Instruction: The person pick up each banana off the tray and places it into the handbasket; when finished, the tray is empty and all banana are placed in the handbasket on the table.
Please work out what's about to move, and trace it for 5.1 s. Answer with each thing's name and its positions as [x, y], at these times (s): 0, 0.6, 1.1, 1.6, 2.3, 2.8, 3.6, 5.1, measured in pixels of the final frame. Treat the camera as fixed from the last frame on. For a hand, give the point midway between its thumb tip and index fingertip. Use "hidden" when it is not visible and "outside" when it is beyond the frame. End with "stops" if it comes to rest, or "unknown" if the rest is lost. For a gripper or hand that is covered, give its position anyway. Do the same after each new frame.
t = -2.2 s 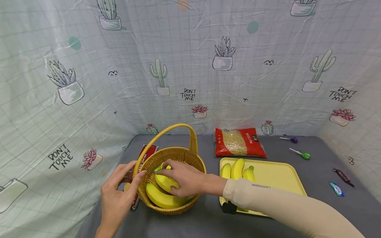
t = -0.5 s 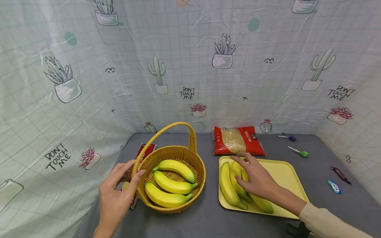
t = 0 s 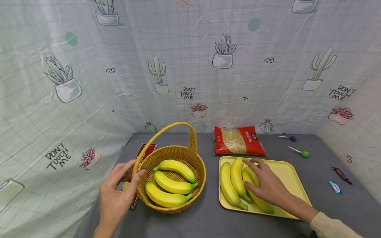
yellow banana: [254, 191] [254, 191] [254, 186] [255, 184] [256, 182] [258, 175] [246, 170] [213, 167]
right hand: [243, 172] [248, 174] [248, 178] [249, 179] [251, 178] [253, 171] [239, 167] [205, 165]

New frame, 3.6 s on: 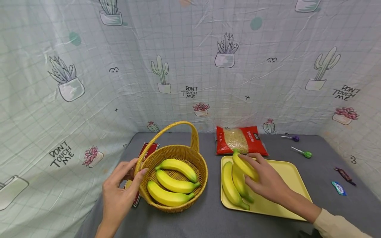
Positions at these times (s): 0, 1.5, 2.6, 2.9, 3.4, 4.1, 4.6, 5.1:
yellow banana: [248, 169] [214, 166] [170, 172] [164, 174] [163, 180] [171, 189] stops
right hand: [241, 166] [207, 165] [164, 172] [158, 174] [157, 179] [183, 167] [209, 165] [227, 167]

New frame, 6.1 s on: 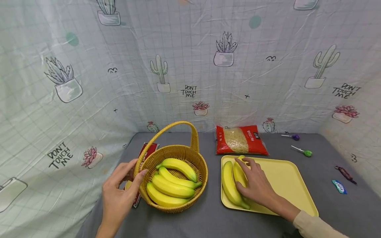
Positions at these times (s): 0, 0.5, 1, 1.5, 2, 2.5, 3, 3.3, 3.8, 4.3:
yellow banana: [239, 177] [243, 175] [245, 175] [247, 175] [245, 169] [239, 166] [231, 164] [226, 164] [214, 169] [196, 164]
right hand: [235, 170] [241, 175] [243, 174] [245, 172] [242, 168] [236, 164] [227, 164] [222, 163] [211, 169] [193, 166]

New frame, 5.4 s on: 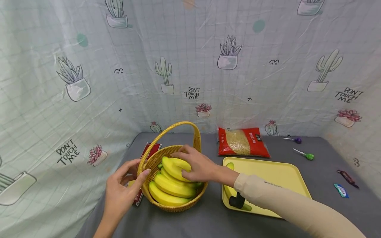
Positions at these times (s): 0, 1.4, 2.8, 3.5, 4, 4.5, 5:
yellow banana: [230, 189] [230, 189] [235, 179] [236, 176] [235, 170] [232, 165] [225, 160]
right hand: [176, 164] [222, 168] [230, 179] [234, 175] [232, 170] [229, 165] [221, 161]

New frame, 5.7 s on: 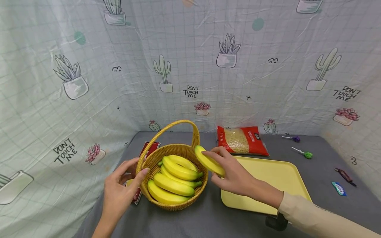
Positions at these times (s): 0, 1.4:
yellow banana: [209, 163] [172, 167]
right hand: [207, 164] [169, 169]

